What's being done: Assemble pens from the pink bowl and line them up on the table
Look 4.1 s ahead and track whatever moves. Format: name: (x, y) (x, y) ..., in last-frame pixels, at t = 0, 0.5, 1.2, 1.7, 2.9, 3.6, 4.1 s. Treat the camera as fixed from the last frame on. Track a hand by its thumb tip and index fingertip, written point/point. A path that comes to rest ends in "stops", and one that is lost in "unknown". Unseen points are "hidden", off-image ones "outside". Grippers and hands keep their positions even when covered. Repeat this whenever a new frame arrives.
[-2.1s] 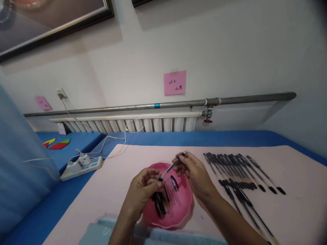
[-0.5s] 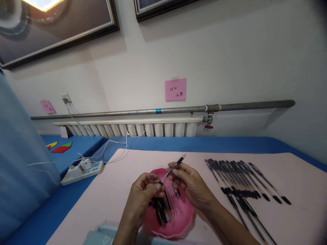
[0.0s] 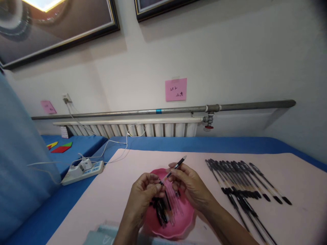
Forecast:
black gel pen: (173, 170) (172, 170) (173, 171) (159, 176) (170, 179) (163, 174) (248, 201)
clear pen cap with black clip: (178, 192) (178, 192) hidden hidden (177, 163) (164, 162) (244, 188)
left hand: (163, 184)/(157, 179) (164, 184)/(158, 179) (167, 184)/(164, 180) (160, 182)/(160, 180) (165, 191)/(168, 185) (166, 182)/(160, 172) (176, 193)/(177, 186)
right hand: (171, 169)/(170, 168) (170, 170)/(170, 170) (168, 170)/(174, 178) (177, 186)/(170, 189) (179, 162)/(183, 157) (164, 181)/(165, 182) (249, 205)/(249, 212)

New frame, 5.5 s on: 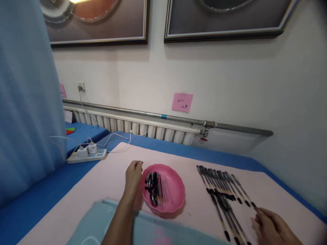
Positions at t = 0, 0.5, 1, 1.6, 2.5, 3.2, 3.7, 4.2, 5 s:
clear pen barrel: hidden hidden hidden hidden (182, 158) (186, 157) (185, 156) (185, 157) (160, 163)
black ink refill: hidden hidden hidden hidden (168, 172) (170, 172) (170, 173) (170, 172) (159, 164)
left hand: (143, 160)/(144, 165) (144, 162)/(146, 166) (160, 177)/(161, 179) (161, 185)/(159, 180) (167, 178)/(168, 178) (168, 178)/(169, 180) (168, 179)/(169, 179) (168, 177)/(169, 178) (161, 166)/(160, 170)

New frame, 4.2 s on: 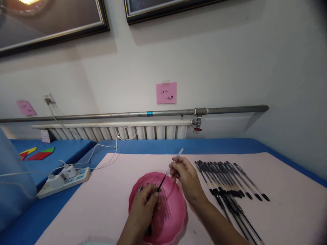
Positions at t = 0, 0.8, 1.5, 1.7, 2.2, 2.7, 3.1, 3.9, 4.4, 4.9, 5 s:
clear pen barrel: (175, 161) (145, 176) (126, 177) (124, 176) (124, 176) (121, 182) (131, 178) stops
black ink refill: (161, 183) (145, 179) (127, 179) (125, 178) (126, 179) (122, 183) (131, 178) stops
left hand: (159, 192)/(161, 191) (147, 181)/(147, 186) (128, 180)/(129, 179) (126, 180)/(127, 179) (125, 177)/(127, 173) (119, 179)/(120, 175) (134, 177)/(136, 174) (136, 176)/(138, 173) (143, 177)/(140, 179) (144, 179)/(143, 182) (144, 179)/(143, 182)
right hand: (173, 162)/(173, 160) (154, 189)/(151, 191) (155, 213)/(150, 220) (155, 215)/(143, 220) (140, 209)/(138, 215) (140, 203)/(136, 206) (144, 192)/(142, 195) (146, 186)/(143, 186) (149, 184)/(146, 183) (149, 183)/(148, 191) (149, 182)/(150, 193)

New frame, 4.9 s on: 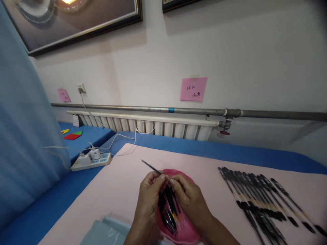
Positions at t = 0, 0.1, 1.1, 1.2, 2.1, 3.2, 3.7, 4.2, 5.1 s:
left hand: (167, 174)/(165, 177) (168, 175)/(165, 177) (167, 174)/(164, 179) (167, 173)/(164, 178) (166, 174)/(164, 179) (165, 173)/(163, 179) (166, 174)/(163, 179) (167, 175)/(164, 180) (166, 172)/(165, 167)
right hand: (172, 179)/(170, 187) (172, 178)/(171, 189) (169, 183)/(170, 189) (169, 184)/(170, 187) (169, 184)/(169, 191) (171, 185)/(170, 187) (170, 179)/(169, 191) (172, 178)/(172, 193) (173, 176)/(171, 191)

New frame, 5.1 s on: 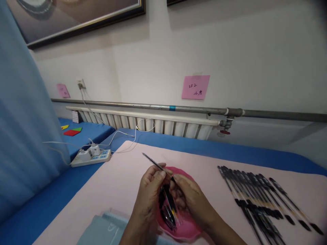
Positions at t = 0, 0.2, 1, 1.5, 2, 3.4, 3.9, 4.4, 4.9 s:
clear pen barrel: (157, 165) (154, 167) (157, 169) (175, 179) (183, 181) (158, 173) (155, 172) (153, 175) (158, 179)
black ink refill: (157, 165) (154, 167) (157, 169) (175, 179) (183, 181) (159, 175) (156, 174) (154, 177) (158, 179)
left hand: (167, 169)/(165, 165) (164, 166)/(163, 168) (165, 169)/(165, 166) (186, 190)/(190, 185) (186, 185)/(194, 192) (161, 165)/(162, 168) (155, 163)/(158, 165) (151, 167)/(152, 166) (157, 170)/(159, 170)
right hand: (173, 174)/(171, 189) (174, 173)/(171, 184) (175, 177)/(173, 185) (181, 168)/(177, 174) (185, 168)/(184, 170) (167, 184)/(164, 198) (165, 187)/(162, 192) (163, 192)/(165, 196) (163, 185)/(169, 192)

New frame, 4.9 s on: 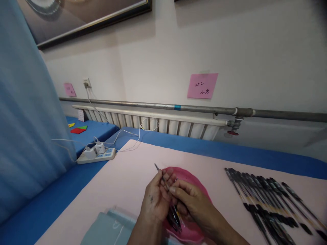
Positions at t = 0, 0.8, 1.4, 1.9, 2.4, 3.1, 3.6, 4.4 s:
clear pen barrel: (163, 179) (157, 173) (163, 173) (162, 172) (160, 170) (146, 165) (134, 165) (178, 173)
black ink refill: (163, 179) (157, 173) (163, 173) (162, 172) (162, 171) (164, 176) (174, 167) (195, 172)
small black pen end piece: hidden hidden hidden hidden hidden (187, 195) (197, 182) hidden
left hand: (162, 170)/(164, 170) (155, 166)/(156, 164) (163, 167)/(164, 167) (162, 165)/(162, 168) (160, 163)/(162, 169) (147, 160)/(148, 162) (142, 161)/(140, 166) (185, 177)/(186, 186)
right hand: (168, 186)/(175, 194) (177, 185)/(174, 180) (173, 182)/(177, 187) (173, 181)/(176, 189) (174, 181)/(181, 190) (176, 182)/(181, 193) (188, 173)/(192, 181) (193, 167)/(196, 174)

